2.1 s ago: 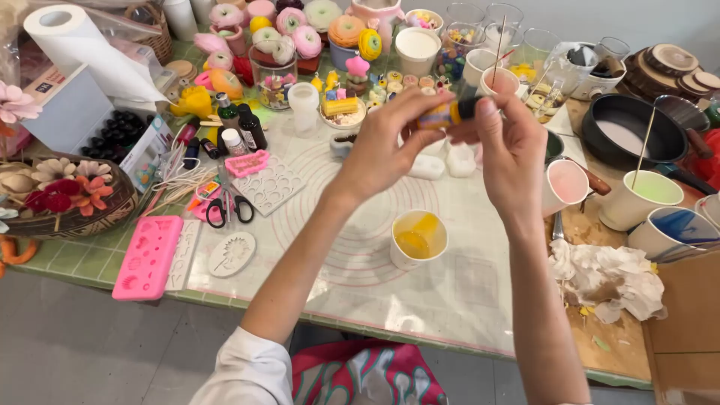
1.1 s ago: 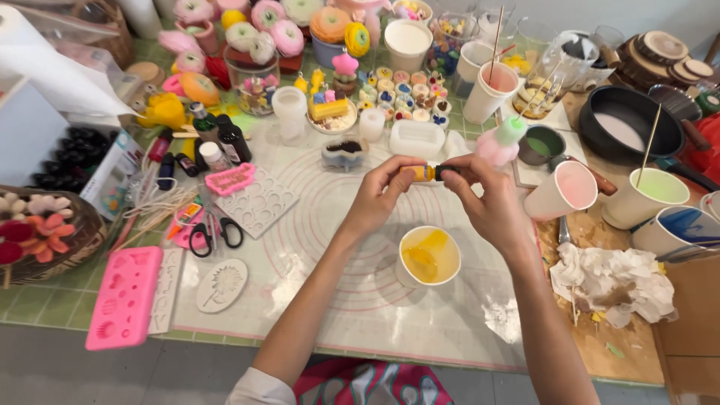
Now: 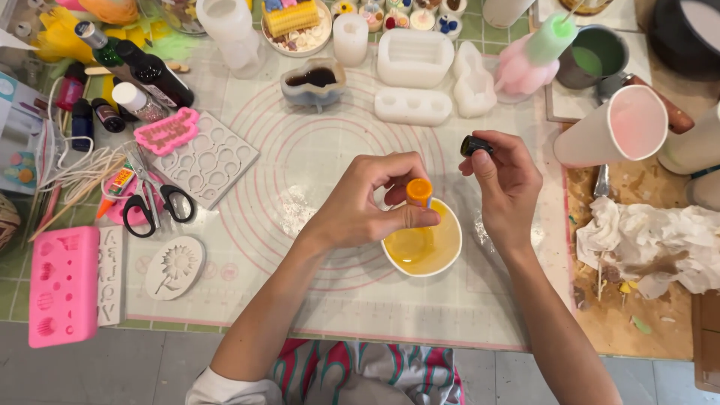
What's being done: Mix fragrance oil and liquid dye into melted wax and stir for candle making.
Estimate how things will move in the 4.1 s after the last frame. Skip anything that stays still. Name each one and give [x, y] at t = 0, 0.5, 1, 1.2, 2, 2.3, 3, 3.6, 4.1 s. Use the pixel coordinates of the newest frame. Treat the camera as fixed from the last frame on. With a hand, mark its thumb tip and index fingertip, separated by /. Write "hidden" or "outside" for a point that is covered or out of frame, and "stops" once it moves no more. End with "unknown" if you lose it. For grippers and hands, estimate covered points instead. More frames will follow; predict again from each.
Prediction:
small orange dye bottle: [420, 196] [420, 200] [419, 200] [410, 192] [394, 160] [407, 167] [394, 174] [410, 173] [388, 171]
black pointed dye bottle cap: [475, 146] [474, 150] [475, 152] [475, 157] [465, 162] [459, 170] [436, 175] [442, 178] [428, 168]
left hand: [440, 224]/[414, 203] [440, 229]/[415, 206] [437, 230]/[416, 207] [431, 221]/[411, 202] [401, 164]/[403, 144] [415, 170]/[416, 150] [420, 178]/[416, 154] [424, 188]/[421, 164] [414, 169]/[408, 151]
right hand: [478, 152]/[478, 135] [475, 157]/[477, 140] [477, 160]/[478, 142] [477, 165]/[480, 143] [465, 173]/[471, 145] [453, 182]/[462, 154] [523, 188]/[486, 131] [466, 159]/[452, 172] [440, 168]/[444, 141]

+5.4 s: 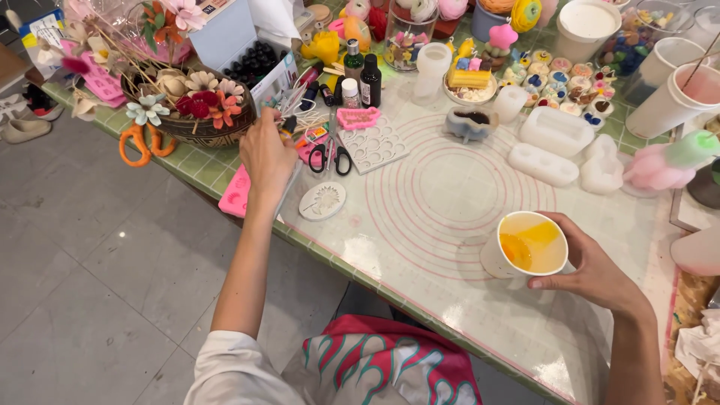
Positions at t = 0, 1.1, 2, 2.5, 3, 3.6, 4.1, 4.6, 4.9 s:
black pointed dye bottle cap: [289, 125] [301, 139] stops
dark fragrance oil bottle with white label: [370, 83] [372, 70] [517, 180] [484, 186] [490, 196] [526, 214] [535, 199] [541, 187] [540, 187]
black round fragrance bottle cap: [370, 61] [375, 50] [442, 102] [523, 164] [630, 157] [622, 211] stops
left hand: [285, 139]/[277, 115] [390, 76]/[363, 61] [507, 188]/[517, 162] [489, 216]/[496, 200] [491, 219]/[499, 199] [536, 185]/[535, 184] [560, 203]/[558, 190] [565, 196]/[564, 182] [566, 195]/[560, 184]
right hand: [529, 289]/[529, 219] [588, 220]/[585, 198] [560, 132]/[567, 181] [533, 181]/[524, 167] [629, 168]/[621, 144] [648, 218]/[620, 214] stops

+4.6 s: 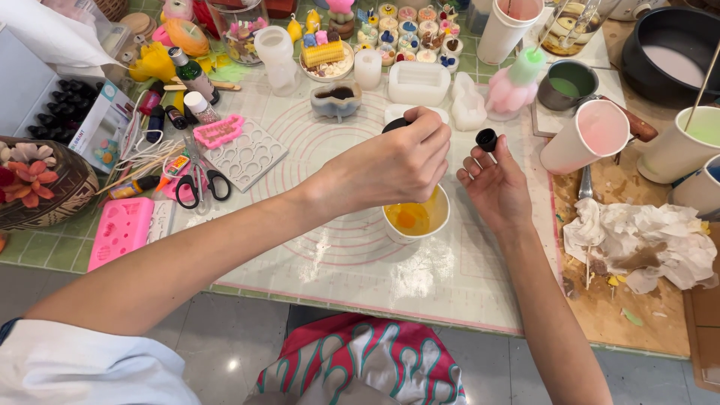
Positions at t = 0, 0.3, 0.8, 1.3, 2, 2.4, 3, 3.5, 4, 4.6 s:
dark fragrance oil bottle with white label: [403, 146] [402, 147] [408, 171] [404, 184] [395, 151] [406, 175] [403, 163] stops
left hand: [416, 152]/[409, 138] [416, 150]/[407, 141] [411, 149]/[413, 141] [387, 180]/[407, 155] [423, 167]/[404, 147] [435, 188]/[412, 169] [434, 179]/[411, 156] stops

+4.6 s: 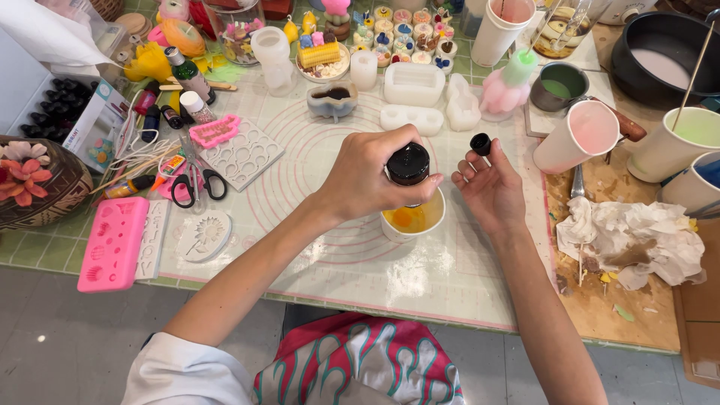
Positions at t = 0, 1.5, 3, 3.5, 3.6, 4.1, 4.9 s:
dark fragrance oil bottle with white label: [408, 168] [402, 150] [400, 158] [425, 155] [424, 171] [408, 179] [416, 175]
left hand: [438, 182]/[415, 162] [445, 161]/[416, 141] [429, 148]/[400, 147] [471, 159]/[435, 139] [459, 175]/[431, 159] [439, 179]/[409, 173] [439, 174]/[411, 168]

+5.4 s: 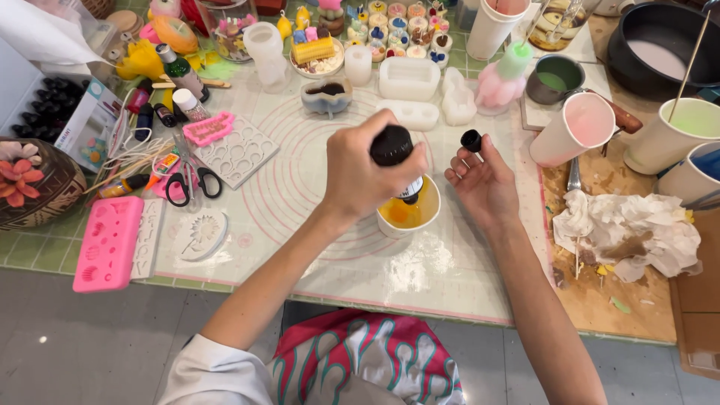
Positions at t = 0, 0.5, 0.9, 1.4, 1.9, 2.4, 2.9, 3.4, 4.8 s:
dark fragrance oil bottle with white label: [397, 161] [416, 135] [452, 135] [456, 132] [459, 131] [460, 131] [461, 131] [458, 133] [454, 133]
left hand: [426, 150]/[397, 151] [447, 132]/[411, 127] [474, 145]/[456, 118] [475, 148]/[457, 114] [475, 148]/[459, 116] [476, 148]/[463, 114] [478, 153]/[475, 108] [474, 151]/[460, 120] [471, 152]/[452, 124]
right hand: [488, 141]/[472, 146] [489, 138]/[472, 145] [492, 136]/[463, 126] stops

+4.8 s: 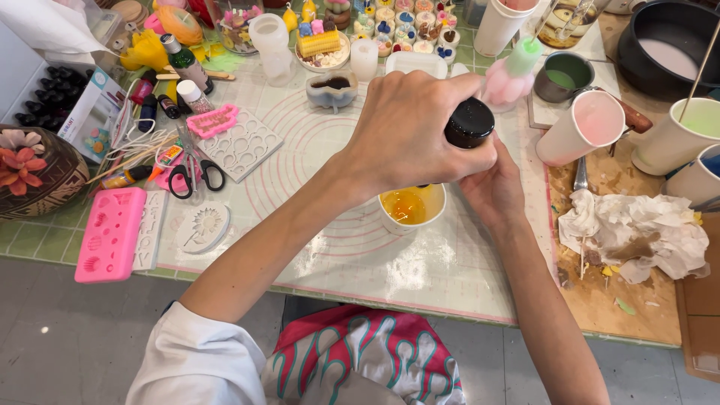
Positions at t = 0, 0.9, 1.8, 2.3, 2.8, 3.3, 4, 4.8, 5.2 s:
dark fragrance oil bottle with white label: [467, 126] [464, 129] [456, 135] stops
left hand: [484, 146]/[464, 117] [483, 147]/[463, 119] [474, 146]/[444, 126] [475, 143]/[443, 126] [478, 145]/[450, 124] [477, 146]/[452, 125] stops

